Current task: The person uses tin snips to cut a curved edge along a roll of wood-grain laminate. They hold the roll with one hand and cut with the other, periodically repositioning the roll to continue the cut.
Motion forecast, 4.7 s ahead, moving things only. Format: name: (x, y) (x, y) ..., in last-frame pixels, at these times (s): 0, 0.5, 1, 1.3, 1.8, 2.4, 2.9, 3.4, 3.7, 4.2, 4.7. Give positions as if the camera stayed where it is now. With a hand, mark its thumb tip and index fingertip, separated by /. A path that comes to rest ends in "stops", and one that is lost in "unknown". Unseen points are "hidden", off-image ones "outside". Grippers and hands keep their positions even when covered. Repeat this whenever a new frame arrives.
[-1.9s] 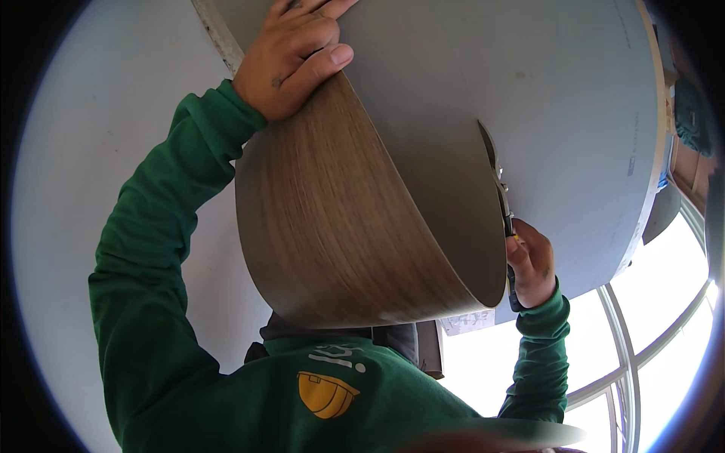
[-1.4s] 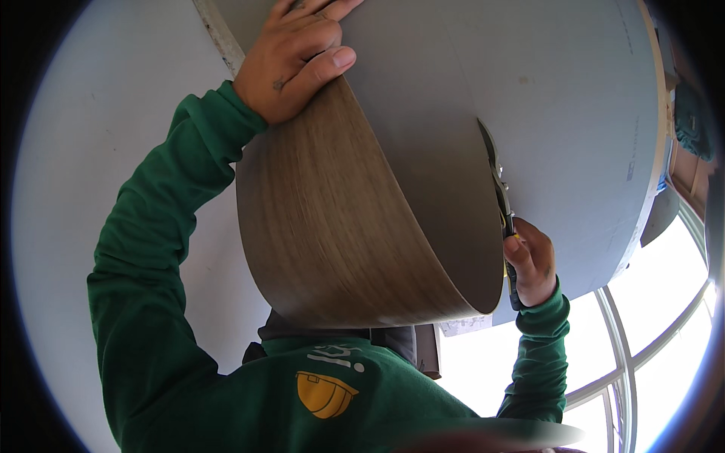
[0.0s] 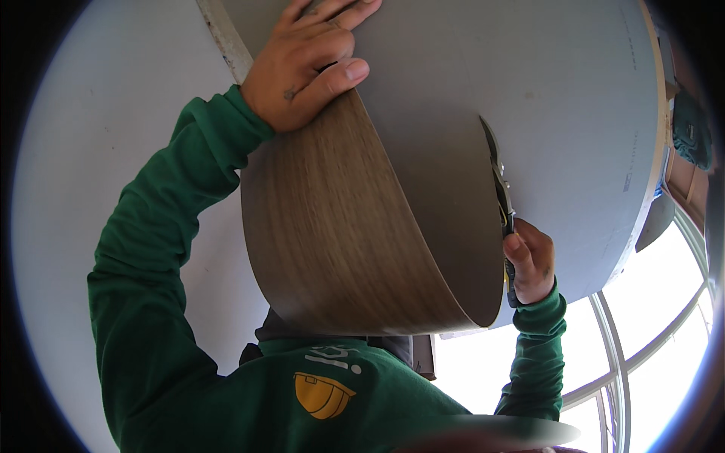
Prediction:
yellow and black tin snips: (504, 203) (508, 197) (510, 192) (511, 188) (511, 186) (514, 174) (512, 172) (507, 171) (510, 166) (506, 160) (504, 152)
wood-grain laminate strip: (342, 229) (342, 230) (343, 232) (344, 232) (343, 231) (341, 231) (340, 232) (334, 238) (339, 239) (333, 240) (330, 240)
right hand: (509, 237)/(496, 242) (516, 231)/(499, 235) (518, 228)/(501, 233) (519, 224)/(500, 228) (521, 218)/(504, 228) (523, 207)/(509, 223) (523, 204)/(507, 222) (521, 200)/(505, 219) (521, 196)/(507, 216) (518, 190)/(506, 212) (515, 181)/(502, 205)

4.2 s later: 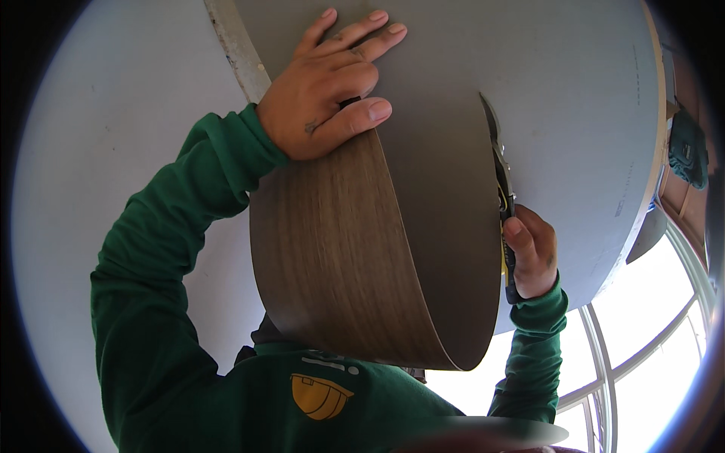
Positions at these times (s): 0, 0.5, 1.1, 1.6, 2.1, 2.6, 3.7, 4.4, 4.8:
yellow and black tin snips: (504, 188) (503, 181) (538, 258) hidden hidden hidden hidden outside (497, 421)
wood-grain laminate strip: (342, 256) (340, 256) (361, 252) (388, 324) (454, 379) (453, 365) (439, 347) (427, 348) (431, 350)
left hand: (367, 101)/(341, 97) (367, 103)/(341, 99) (381, 92)/(353, 97) (457, 257)/(462, 196) (439, 378)/(507, 357) (409, 379)/(461, 345) (400, 363)/(437, 324) (384, 368)/(385, 320) (371, 360)/(330, 326)
right hand: (513, 218)/(500, 234) (511, 210)/(496, 228) (543, 301)/(518, 272) unknown

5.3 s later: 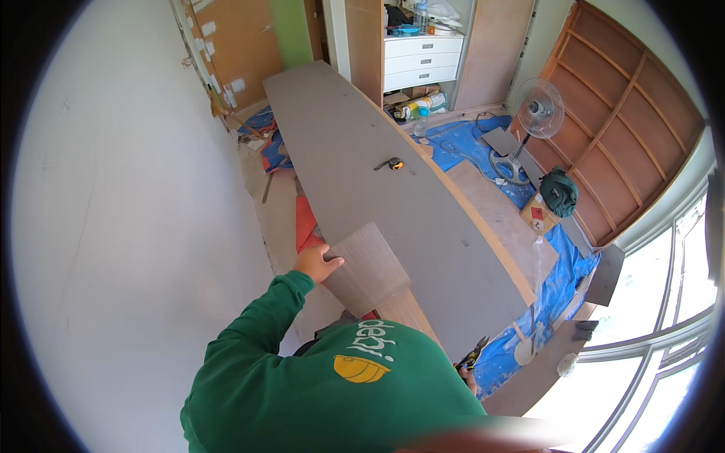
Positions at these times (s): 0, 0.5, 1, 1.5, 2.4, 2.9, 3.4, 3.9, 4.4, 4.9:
yellow and black tin snips: (470, 359) (464, 359) (446, 362) (436, 350) (421, 330) (410, 343) (409, 351) (410, 349) (412, 349) (411, 339)
wood-grain laminate strip: (366, 270) (358, 254) (354, 242) (350, 250) (347, 245) (348, 240) stops
left hand: (341, 260)/(328, 254) (328, 235)/(316, 228) (321, 214)/(313, 212) (319, 220)/(312, 221) (307, 224)/(298, 228) (304, 224)/(294, 230) (313, 214)/(303, 217) (309, 217)/(299, 223) stops
right hand: (466, 371)/(456, 363) (460, 375)/(441, 362) (417, 375)/(428, 372) (380, 404)/(386, 416) (400, 348)/(411, 349) (392, 354)/(402, 357) (390, 362)/(398, 369) (391, 359)/(399, 367) (394, 358)/(405, 364) (394, 346)/(397, 353)

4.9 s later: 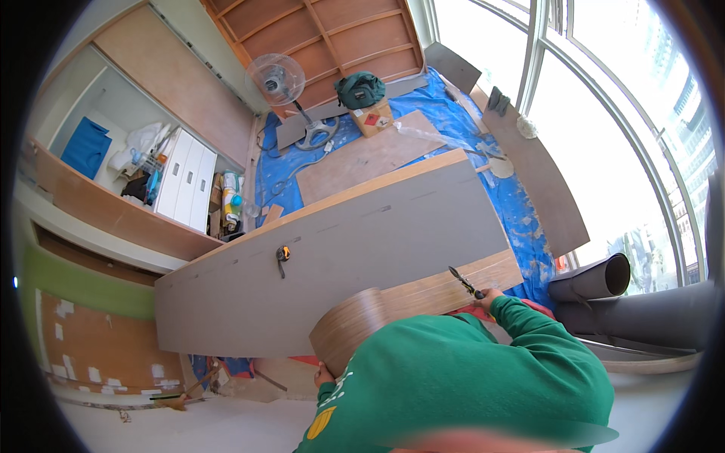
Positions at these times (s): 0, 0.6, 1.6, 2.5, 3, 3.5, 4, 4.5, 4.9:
yellow and black tin snips: (468, 285) (443, 290) (459, 295) (461, 294) (406, 306) stops
wood-grain laminate strip: (346, 325) (344, 325) (344, 323) (346, 324) (334, 324) (323, 324) (320, 317) stops
left hand: (320, 361)/(325, 370) (316, 359)/(322, 370) (316, 358)/(321, 370) (317, 357)/(321, 370) (302, 353)/(307, 362) (283, 349)/(273, 353) (271, 334)/(255, 333) (265, 335)/(248, 334) (260, 336)/(242, 334)
right hand: (471, 305)/(478, 301) (451, 312)/(457, 291) (463, 316)/(471, 299) (464, 315)/(471, 300) (432, 316)/(416, 300) stops

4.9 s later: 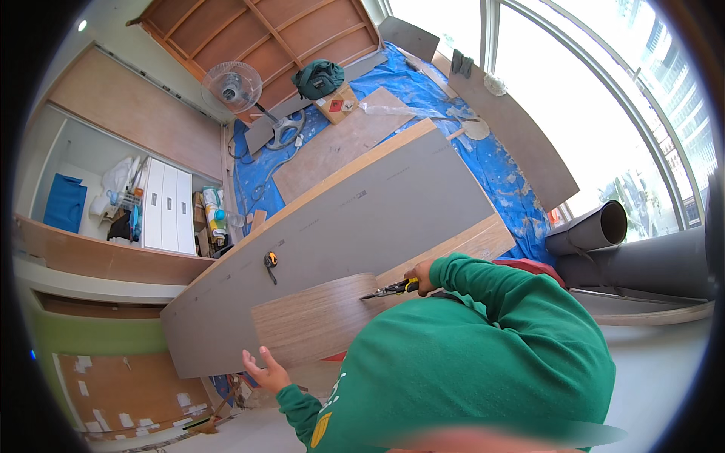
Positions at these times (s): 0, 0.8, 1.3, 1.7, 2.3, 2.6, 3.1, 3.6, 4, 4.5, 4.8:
left hand: (260, 349)/(244, 350) (237, 388)/(250, 383) (328, 374)/(338, 380) (333, 368)/(343, 374) (337, 365)/(346, 370) (339, 362)/(347, 368) (342, 360)/(349, 366) (344, 357)/(351, 363) (344, 354)/(350, 360) (342, 350)/(348, 355) (347, 349)/(354, 352)

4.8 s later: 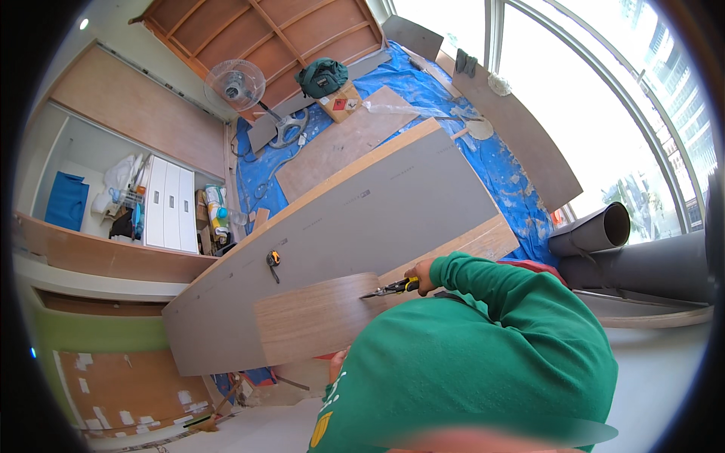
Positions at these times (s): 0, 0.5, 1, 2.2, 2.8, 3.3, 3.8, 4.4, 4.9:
yellow and black tin snips: (395, 287) (394, 287) (396, 286) (233, 307) (184, 439) (187, 361) (224, 407) (275, 334) (385, 281)
wood-grain laminate strip: (316, 316) (317, 317) (315, 319) (330, 338) (322, 347) (315, 355) (318, 353) (322, 350) (328, 345)
left hand: (349, 349)/(356, 352) (347, 349)/(356, 350) (343, 345)/(355, 345) (324, 357)/(334, 353) (330, 354)/(339, 352) (331, 355)/(339, 353) (335, 358)/(343, 354) (325, 368)/(329, 364) (326, 368)/(329, 366)
right hand: (424, 294)/(409, 280) (424, 294)/(408, 280) (425, 294)/(410, 280) (280, 281)/(243, 254) (271, 371)/(227, 348) (336, 330)/(309, 308) (311, 376)/(278, 357) (310, 343)/(277, 319) (404, 297)/(405, 290)

